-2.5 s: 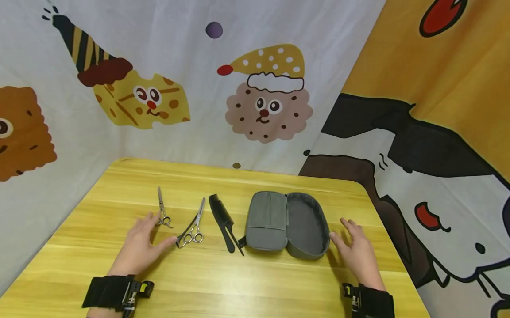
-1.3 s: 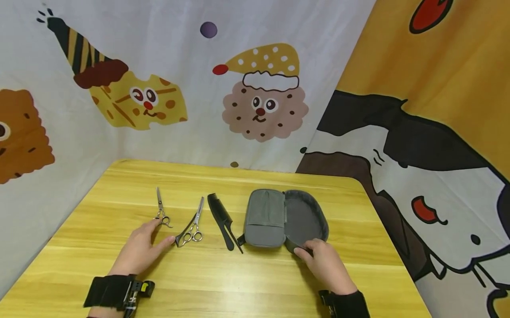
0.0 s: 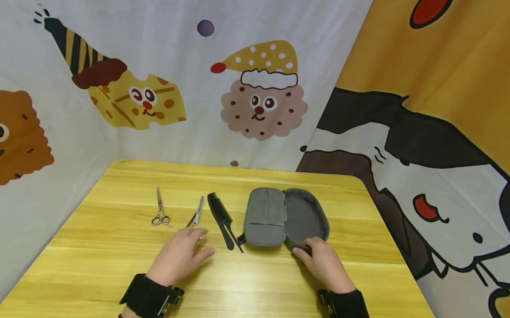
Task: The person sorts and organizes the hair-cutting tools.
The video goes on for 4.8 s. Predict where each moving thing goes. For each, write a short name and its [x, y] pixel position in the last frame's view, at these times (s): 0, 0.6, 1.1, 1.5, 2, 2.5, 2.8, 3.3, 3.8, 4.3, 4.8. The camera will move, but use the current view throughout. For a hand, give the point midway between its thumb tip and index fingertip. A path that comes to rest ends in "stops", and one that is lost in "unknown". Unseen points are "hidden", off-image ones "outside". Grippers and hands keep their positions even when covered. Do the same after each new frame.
black wide comb with handle: [219, 218] [218, 215] [213, 210] [225, 216] [219, 207] [211, 208] [224, 221] [231, 226] [227, 238] [226, 245] [224, 248]
left hand: [211, 241] [236, 245] [221, 234] [213, 239] [211, 236] [231, 236] [244, 246] [251, 256] [248, 250] [241, 245] [241, 252]
right hand: [301, 254] [300, 252] [300, 250] [299, 249] [298, 245] [278, 249] [259, 261] [253, 273] [257, 268] [261, 256] [260, 264]

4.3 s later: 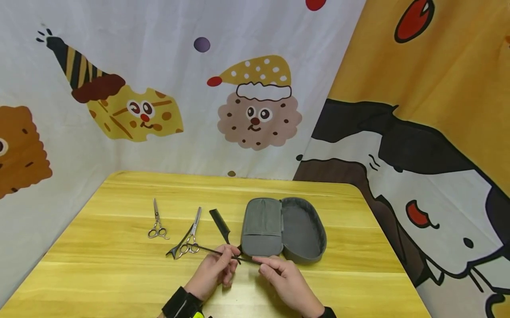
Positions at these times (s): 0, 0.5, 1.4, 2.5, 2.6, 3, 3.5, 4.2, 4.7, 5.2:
black wide comb with handle: [223, 254] [221, 258] [278, 216] [279, 218] [283, 217] [290, 224] stops
gray zippered case: [283, 230] [283, 230] [283, 230] [280, 227] [278, 227] [275, 225] stops
black rat-tail comb: [223, 230] [223, 230] [223, 230] [216, 230] [211, 230] stops
left hand: [239, 254] [238, 262] [239, 251] [250, 255] stops
right hand: [259, 265] [257, 273] [292, 245] [296, 241] [299, 240] [303, 239] [305, 239] [302, 242] [298, 249] [299, 244]

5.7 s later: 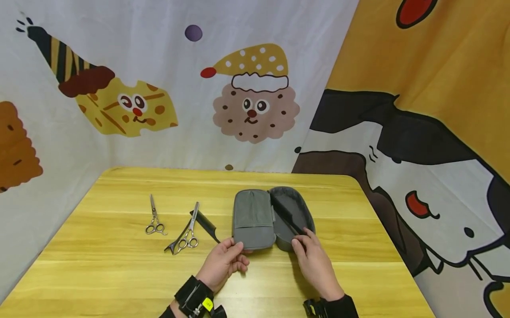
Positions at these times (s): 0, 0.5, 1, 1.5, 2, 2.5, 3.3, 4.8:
black wide comb with handle: [285, 216] [285, 216] [284, 215] [283, 215] [283, 214] [282, 216] [281, 217] [276, 219]
right hand: [296, 241] [301, 238] [302, 238] [305, 236] [299, 243] [298, 243] [295, 251] [291, 246]

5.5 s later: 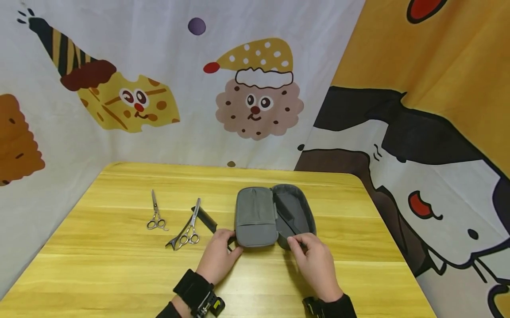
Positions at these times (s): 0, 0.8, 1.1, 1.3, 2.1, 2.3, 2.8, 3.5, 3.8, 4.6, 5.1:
gray zippered case: [275, 216] [273, 218] [269, 221] [268, 222] [264, 225] stops
black fine-tooth tail comb: [232, 244] [233, 241] [227, 241] [225, 238] [209, 209] [221, 207] [259, 242] [256, 240] [257, 241] [259, 234] [259, 234]
left hand: [242, 244] [234, 247] [227, 250] [224, 250] [193, 229] [204, 231] [233, 251] [229, 243] [233, 246] [231, 245] [236, 245]

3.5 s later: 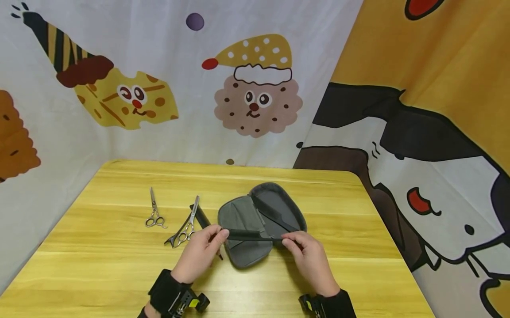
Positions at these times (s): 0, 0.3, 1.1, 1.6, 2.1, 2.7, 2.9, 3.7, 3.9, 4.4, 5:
black fine-tooth tail comb: [255, 237] [256, 238] [258, 231] [258, 231] [259, 226] [281, 216] [281, 216] [280, 218] stops
left hand: [228, 240] [232, 242] [230, 242] [235, 242] [236, 243] stops
right hand: [285, 241] [285, 244] [288, 242] [288, 242] [288, 241] [303, 231] [303, 231] [297, 235] [297, 236] [295, 236] [293, 238]

